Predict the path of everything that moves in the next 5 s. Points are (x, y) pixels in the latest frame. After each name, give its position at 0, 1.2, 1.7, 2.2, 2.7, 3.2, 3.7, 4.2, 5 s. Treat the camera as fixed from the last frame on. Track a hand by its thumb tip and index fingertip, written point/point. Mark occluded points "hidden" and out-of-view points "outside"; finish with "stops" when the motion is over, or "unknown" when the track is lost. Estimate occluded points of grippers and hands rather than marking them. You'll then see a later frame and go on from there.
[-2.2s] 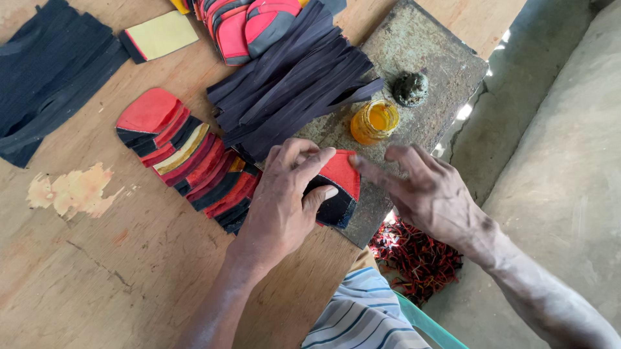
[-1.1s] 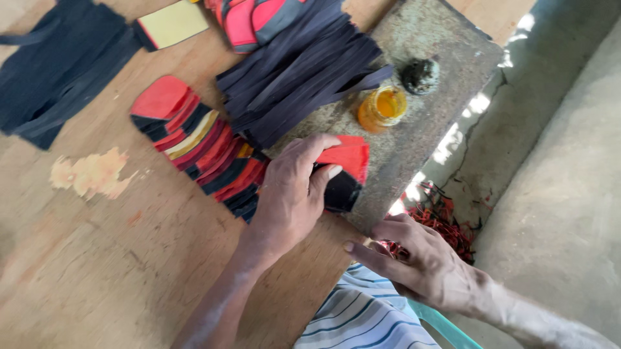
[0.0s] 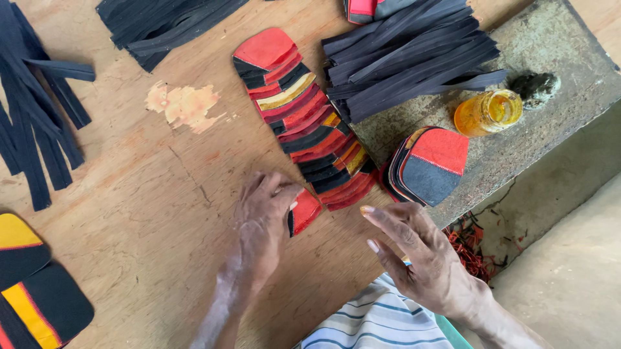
red and blue-grey leather piece: (434, 166) (437, 184) (436, 181) stops
left hand: (292, 201)/(302, 185) (454, 181)/(463, 139) (458, 175)/(459, 136) (445, 177)/(457, 151) (448, 176)/(457, 148) (445, 175)/(457, 147) (444, 174)/(455, 147) (447, 176)/(455, 133) (440, 180)/(460, 142)
right hand: (374, 247)/(368, 207) (506, 154)/(500, 116) (617, 163)/outside (474, 224)/(471, 155) (462, 237)/(464, 174) (450, 255)/(447, 211) (445, 257)/(434, 216) (467, 209)/(472, 150) (483, 231)/(470, 193)

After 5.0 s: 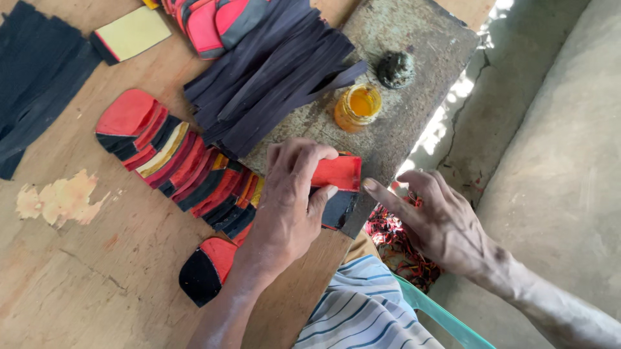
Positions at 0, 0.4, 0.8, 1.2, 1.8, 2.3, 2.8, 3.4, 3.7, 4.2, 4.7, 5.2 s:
red and blue-grey leather piece: (333, 190) (335, 189) (318, 198) (208, 254) (214, 254) (197, 265) stops
dark grey and orange leather piece: hidden hidden hidden (313, 194) (313, 194) (313, 194) (327, 198) (327, 196) (328, 194) (333, 196) (328, 194) (326, 193)
left hand: (333, 192)/(331, 154) (338, 188)/(331, 149) (304, 195)/(308, 158) (193, 253)/(193, 221) (203, 251)/(190, 223) (249, 233)/(246, 208) (323, 192)/(328, 161) (325, 191)/(329, 158) (327, 191)/(330, 156) (331, 197)/(335, 155) (329, 194)/(332, 152) (326, 191)/(330, 152)
right hand: (400, 220)/(370, 192) (379, 248)/(352, 223) (363, 274)/(341, 264) (301, 266)/(286, 237) (296, 256)/(282, 228) (382, 190)/(370, 141) (380, 147)/(361, 113) (391, 146)/(372, 118) (437, 171)/(465, 116) (386, 227)/(360, 159) (376, 244)/(357, 181) (371, 250)/(346, 210)

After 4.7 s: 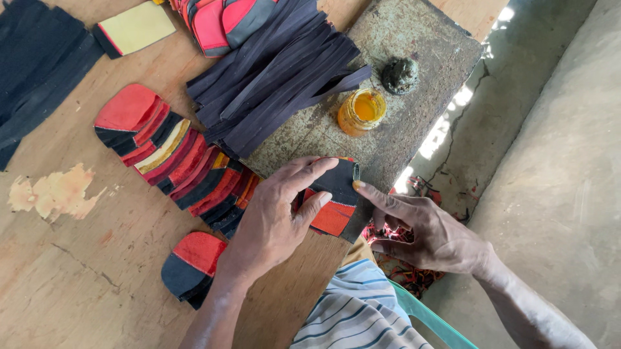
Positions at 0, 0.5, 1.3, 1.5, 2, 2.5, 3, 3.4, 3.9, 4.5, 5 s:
dark grey and orange leather piece: (330, 197) (328, 196) (326, 196) (328, 197) (329, 194) (335, 197) (277, 234) (185, 261) (196, 247) (180, 257) (180, 257)
left hand: (330, 196)/(334, 154) (327, 193)/(332, 154) (327, 195)/(325, 146) (328, 196)/(325, 148) (330, 197)/(328, 148) (332, 196)/(331, 157) (269, 238)/(266, 188) (180, 256)/(173, 226) (192, 244)/(182, 216) (294, 233)/(295, 202) (336, 197)/(311, 149)
right hand: (375, 248)/(358, 183) (370, 253)/(346, 213) (367, 249)/(360, 211) (379, 217)/(361, 164) (394, 231)/(370, 196) (383, 241)/(353, 220) (347, 263)/(345, 228) (284, 281)/(263, 250) (284, 279)/(263, 245) (390, 176)/(383, 127) (377, 151)/(366, 121)

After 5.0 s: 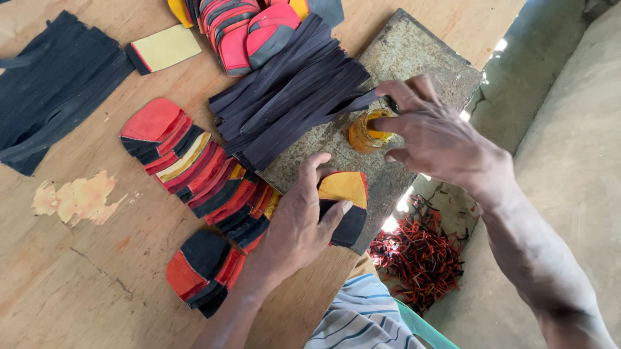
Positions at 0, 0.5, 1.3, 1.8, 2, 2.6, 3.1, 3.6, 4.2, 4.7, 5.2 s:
left hand: (349, 202)/(327, 157) (348, 203)/(332, 171) (351, 205)/(345, 166) (340, 205)/(347, 175) (341, 211)/(347, 175) (336, 209)/(342, 173) stops
right hand: (386, 162)/(377, 134) (408, 162)/(389, 132) (377, 221)/(377, 161) (378, 230)/(360, 174) (380, 230)/(361, 174) (380, 251)/(361, 206) (382, 265)/(362, 226) (375, 271)/(348, 236) (382, 215)/(364, 173) (395, 212)/(372, 193) (399, 223)/(367, 197)

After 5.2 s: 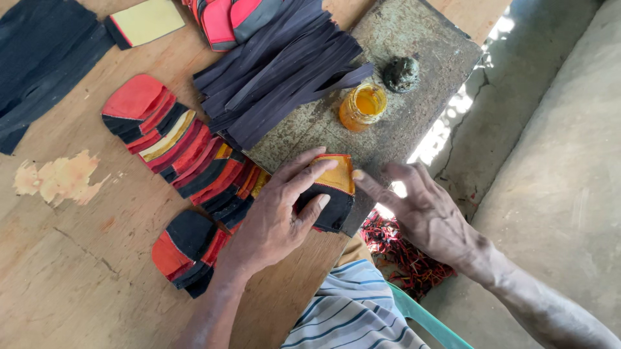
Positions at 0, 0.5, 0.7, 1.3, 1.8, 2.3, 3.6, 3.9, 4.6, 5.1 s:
yellow and black leather piece: (327, 191) (326, 190) (328, 190) (327, 191) (328, 193) (264, 208) (176, 233) stops
left hand: (325, 200)/(333, 159) (326, 198)/(334, 160) (326, 199)/(334, 159) (330, 201)/(331, 149) (324, 193)/(330, 160) (259, 206)/(248, 168) (301, 189)/(310, 177) (323, 191)/(327, 166) (325, 194)/(326, 167) (324, 195)/(332, 157)
right hand: (392, 211)/(360, 184) (392, 214)/(360, 200) (395, 226)/(357, 208) (384, 233)/(357, 205) (365, 267)/(334, 253) (342, 265)/(326, 261) (387, 149)/(380, 102) (385, 140)/(366, 107) (394, 140)/(379, 110) (383, 209)/(371, 145)

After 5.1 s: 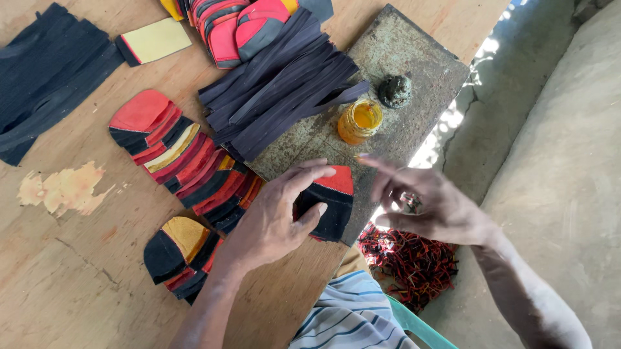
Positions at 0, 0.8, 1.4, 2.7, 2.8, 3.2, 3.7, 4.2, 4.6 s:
left hand: (322, 207)/(329, 170) (322, 205)/(329, 167) (318, 203)/(324, 165) (320, 203)/(328, 166) (319, 204)/(327, 166) (319, 203)/(327, 165) (321, 204)/(328, 165) (321, 203)/(329, 164) (324, 201)/(322, 150)
right hand: (379, 219)/(367, 158) (372, 240)/(351, 177) (365, 260)/(346, 213) (382, 203)/(357, 167) (378, 198)/(346, 166) (387, 202)/(355, 183) (387, 216)/(353, 198) (388, 220)/(351, 207) (382, 231)/(353, 218)

